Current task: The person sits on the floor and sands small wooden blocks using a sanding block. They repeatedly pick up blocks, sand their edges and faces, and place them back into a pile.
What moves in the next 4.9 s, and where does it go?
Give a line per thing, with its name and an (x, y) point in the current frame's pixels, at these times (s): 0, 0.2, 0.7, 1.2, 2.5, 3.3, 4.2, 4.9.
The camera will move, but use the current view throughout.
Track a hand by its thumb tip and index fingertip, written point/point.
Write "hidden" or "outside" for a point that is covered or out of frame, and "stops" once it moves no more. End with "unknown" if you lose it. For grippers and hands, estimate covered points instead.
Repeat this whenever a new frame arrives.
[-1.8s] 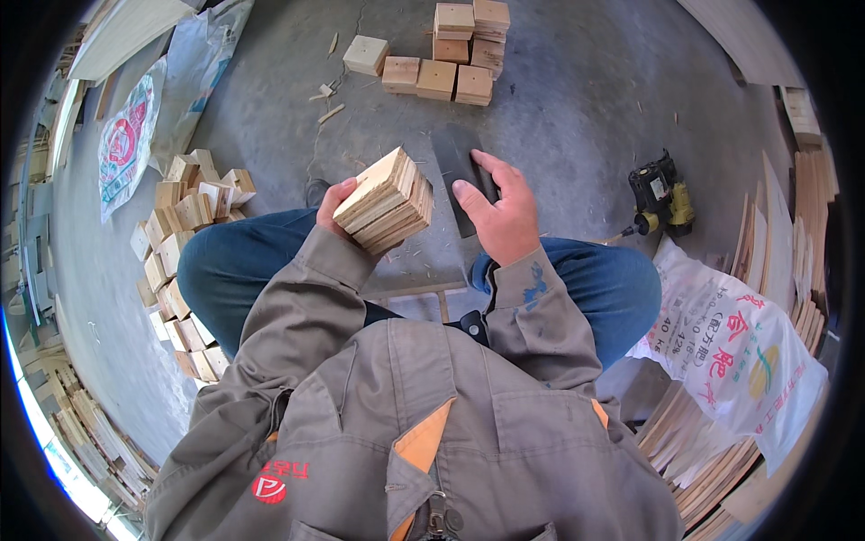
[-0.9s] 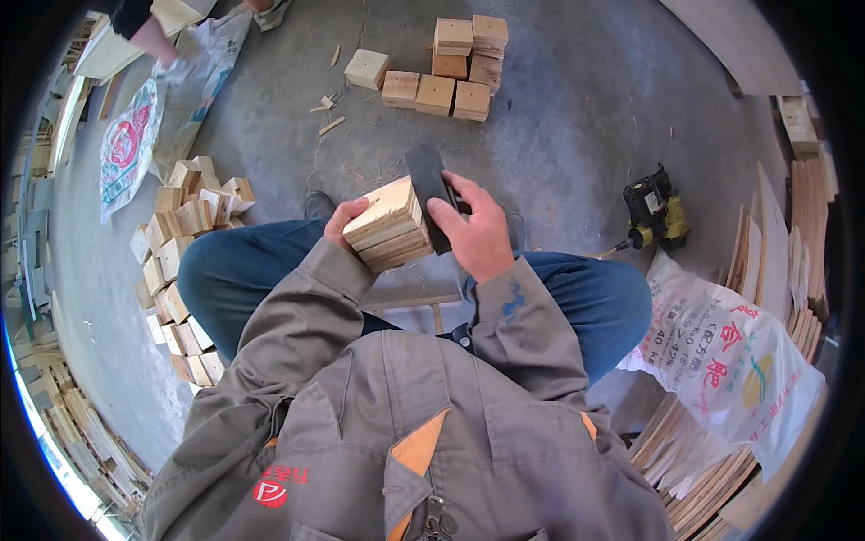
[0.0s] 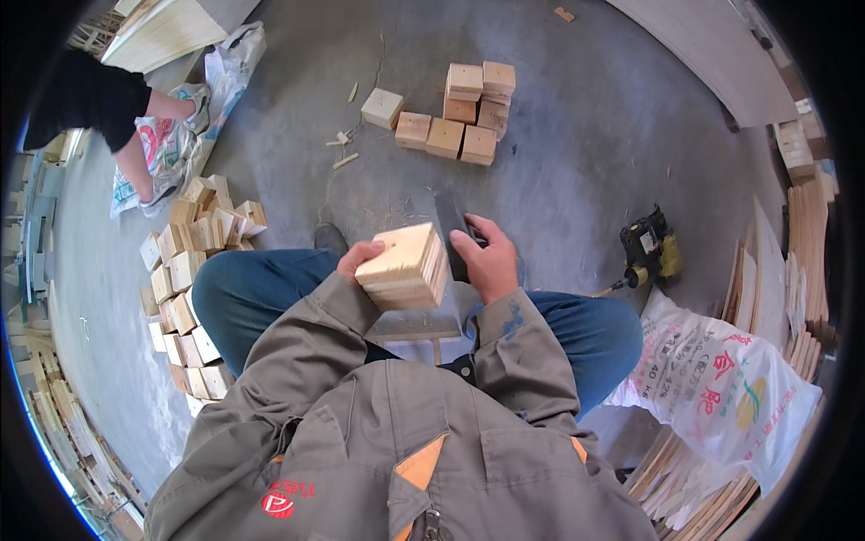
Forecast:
black sanding block: (454, 235) (474, 227) (487, 227) (467, 236) (468, 275) (465, 286) (450, 281) (545, 236)
layered plywood block: (403, 268) (398, 255) (325, 216) (157, 372) (312, 393) (312, 394) (294, 391) hidden
left hand: (377, 242)/(414, 238) (371, 235)/(408, 228) (288, 215)/(309, 194) (151, 382)/(138, 377) (297, 406)/(299, 398) (301, 399)/(305, 393) (306, 410)/(308, 405) (209, 242)/(211, 232)
right hand: (455, 236)/(467, 216) (480, 227)/(484, 210) (494, 222)/(499, 212) (470, 230)/(481, 215) (457, 269)/(469, 241) (451, 282)/(461, 252) (447, 281)/(456, 248) (547, 252)/(541, 215)

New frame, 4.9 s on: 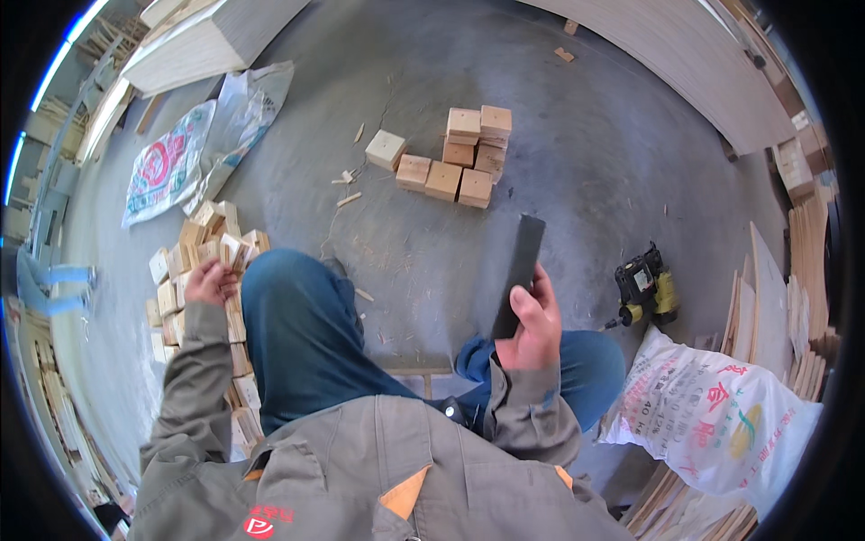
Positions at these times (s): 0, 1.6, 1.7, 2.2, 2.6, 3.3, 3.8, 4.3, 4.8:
black sanding block: (520, 275) (531, 275) (531, 280) (486, 298) (428, 306) (443, 280) (433, 309) (434, 283) (442, 281)
layered plywood block: (464, 126) (447, 139) (435, 161) (391, 274) (388, 309) (396, 310) (380, 277) (396, 291) (400, 291)
left hand: (214, 266)/(217, 257) (434, 158)/(438, 125) (425, 179)/(422, 142) (375, 278)/(383, 255) (376, 316)/(382, 283) (379, 340)/(388, 277) (380, 305)/(365, 254) (388, 314)/(387, 263) (390, 316)/(391, 267)
right hand: (521, 289)/(518, 255) (535, 284)/(530, 277) (537, 292)/(531, 280) (483, 310)/(498, 279) (427, 325)/(436, 284) (441, 279)/(452, 262) (430, 319)/(445, 288) (430, 292)/(452, 265) (437, 290)/(454, 264)

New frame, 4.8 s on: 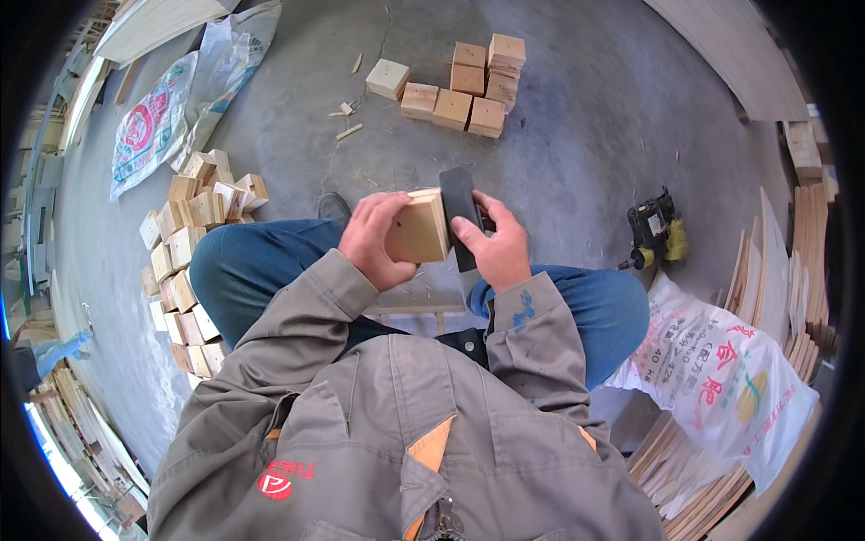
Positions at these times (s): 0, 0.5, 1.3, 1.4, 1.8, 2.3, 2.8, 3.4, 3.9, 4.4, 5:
black sanding block: (462, 214) (480, 211) (493, 226) (499, 225) (490, 231) (508, 198) (446, 194) (487, 208) (434, 191) (457, 188) (438, 190)
layered plywood block: (418, 226) (429, 234) (447, 260) (448, 254) (452, 262) (393, 192) (399, 195) (369, 175) (358, 194) (360, 194) (369, 204)
left hand: (406, 254)/(409, 199) (408, 258)/(432, 218) (413, 279)/(448, 255) (414, 275)/(450, 248) (416, 281)/(453, 257) (377, 199)/(385, 185) (376, 186)/(401, 192) (322, 171)/(370, 175) (313, 192)/(374, 198) (326, 199)/(385, 194) (344, 206)/(407, 206)
right hand: (458, 223)/(474, 196) (479, 218)/(494, 189) (498, 240)/(511, 215) (505, 240)/(517, 213) (498, 244)/(512, 225) (505, 209)/(525, 188) (441, 234)/(470, 181) (478, 231)/(502, 187) (432, 234)/(457, 174) (444, 230)/(481, 171) (433, 237)/(456, 179)

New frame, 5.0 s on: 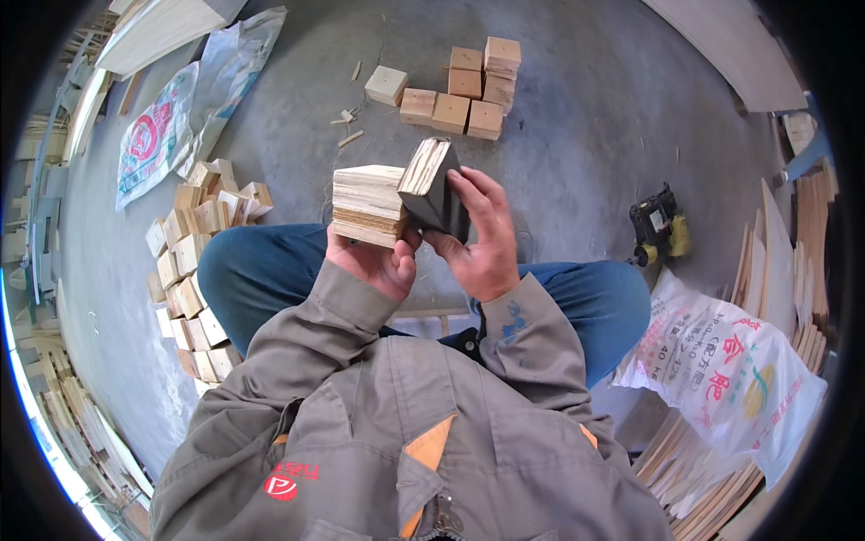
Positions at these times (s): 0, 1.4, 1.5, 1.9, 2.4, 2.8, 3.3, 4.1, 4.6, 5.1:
black sanding block: (435, 189) (444, 192) (466, 188) (495, 194) (490, 204) (496, 214) (497, 221) (478, 210) (481, 209) (490, 211)
layered plywood block: (369, 206) (379, 212) (377, 207) (260, 175) (157, 334) (163, 357) (156, 303) (153, 235) hidden hidden
left hand: (345, 208)/(406, 206) (354, 211)/(411, 213) (342, 209)/(405, 208) (212, 203)/(278, 165) (145, 349)/(164, 335) (156, 358)/(160, 371) (167, 302)/(140, 308) (152, 241)/(140, 239) (347, 104)/(353, 62) (410, 122)/(422, 88)
right hand: (432, 236)/(452, 178) (445, 230)/(459, 183) (462, 223)/(478, 177) (486, 210)/(513, 169) (484, 217)/(503, 174) (494, 227)/(510, 184) (492, 235)/(510, 193) (469, 233)/(502, 187) (468, 241)/(509, 198) (483, 228)/(511, 215)

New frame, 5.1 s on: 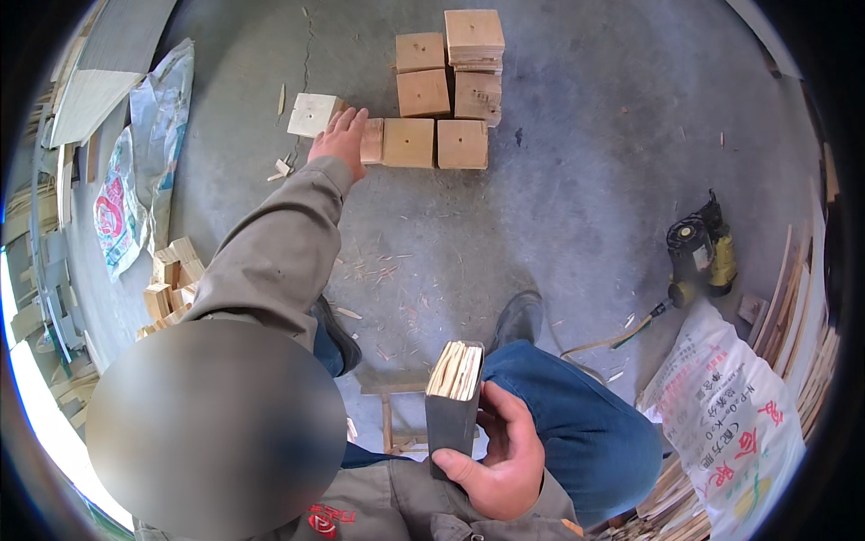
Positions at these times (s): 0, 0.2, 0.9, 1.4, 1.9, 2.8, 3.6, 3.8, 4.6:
black sanding block: (453, 403) (460, 395) (466, 421) (427, 430) (444, 418) (394, 428) (490, 411) (423, 450) (374, 439)
reddish-grained plywood block: (368, 141) (364, 140) (358, 311) (378, 417) (382, 448) (354, 391) (373, 417) (361, 403) (335, 382)
left hand: (358, 165)/(362, 111) (357, 164)/(355, 122) (352, 323)/(332, 275) (351, 415)/(377, 375) (339, 453)/(387, 398) (319, 377)/(371, 348) (328, 418)/(375, 355) (321, 401)/(365, 346) (316, 381)/(354, 346)
right hand: (434, 458)/(489, 386) (438, 449)/(492, 379) (449, 443)/(503, 389) (421, 446)/(449, 398) (456, 436)/(444, 388) (389, 436)/(407, 429) (485, 433)/(522, 373) (423, 470)/(445, 433) (381, 454)/(389, 427)

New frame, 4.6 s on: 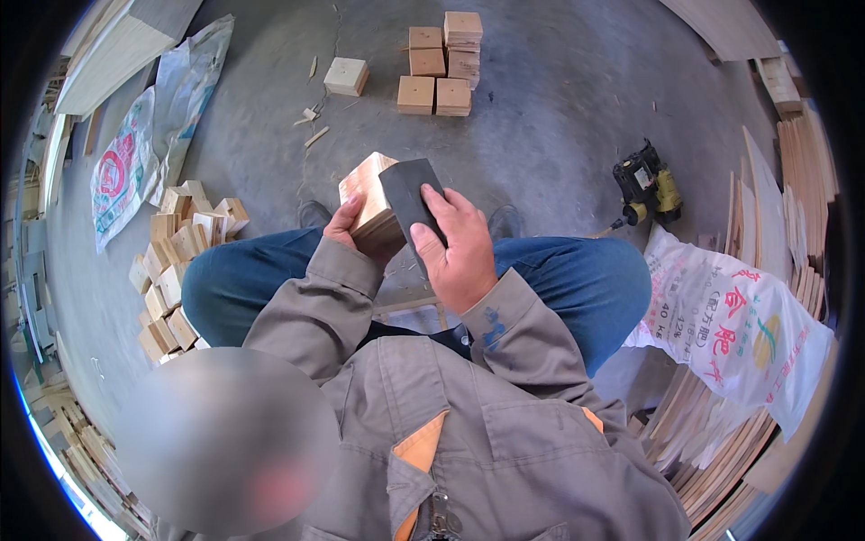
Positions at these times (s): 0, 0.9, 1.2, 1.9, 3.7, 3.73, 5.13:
black sanding block: (414, 210) (408, 218) (428, 189) (427, 175) (439, 166) (419, 172) (445, 193)
reddish-grained plywood block: (372, 199) (373, 198) (389, 213) (390, 215) (385, 206) (380, 207) (396, 218)
left hand: (357, 196)/(384, 187) (354, 199)/(389, 186) (363, 202)/(394, 191) (361, 209)/(395, 196) (355, 204)/(386, 188) (354, 203)/(387, 187) (372, 222)/(368, 172)
right hand: (416, 232)/(428, 191) (411, 258)/(417, 215) (431, 218)/(443, 179) (428, 204)/(441, 170) (431, 201)/(451, 161) (422, 209)/(439, 168) (458, 192)/(451, 176)

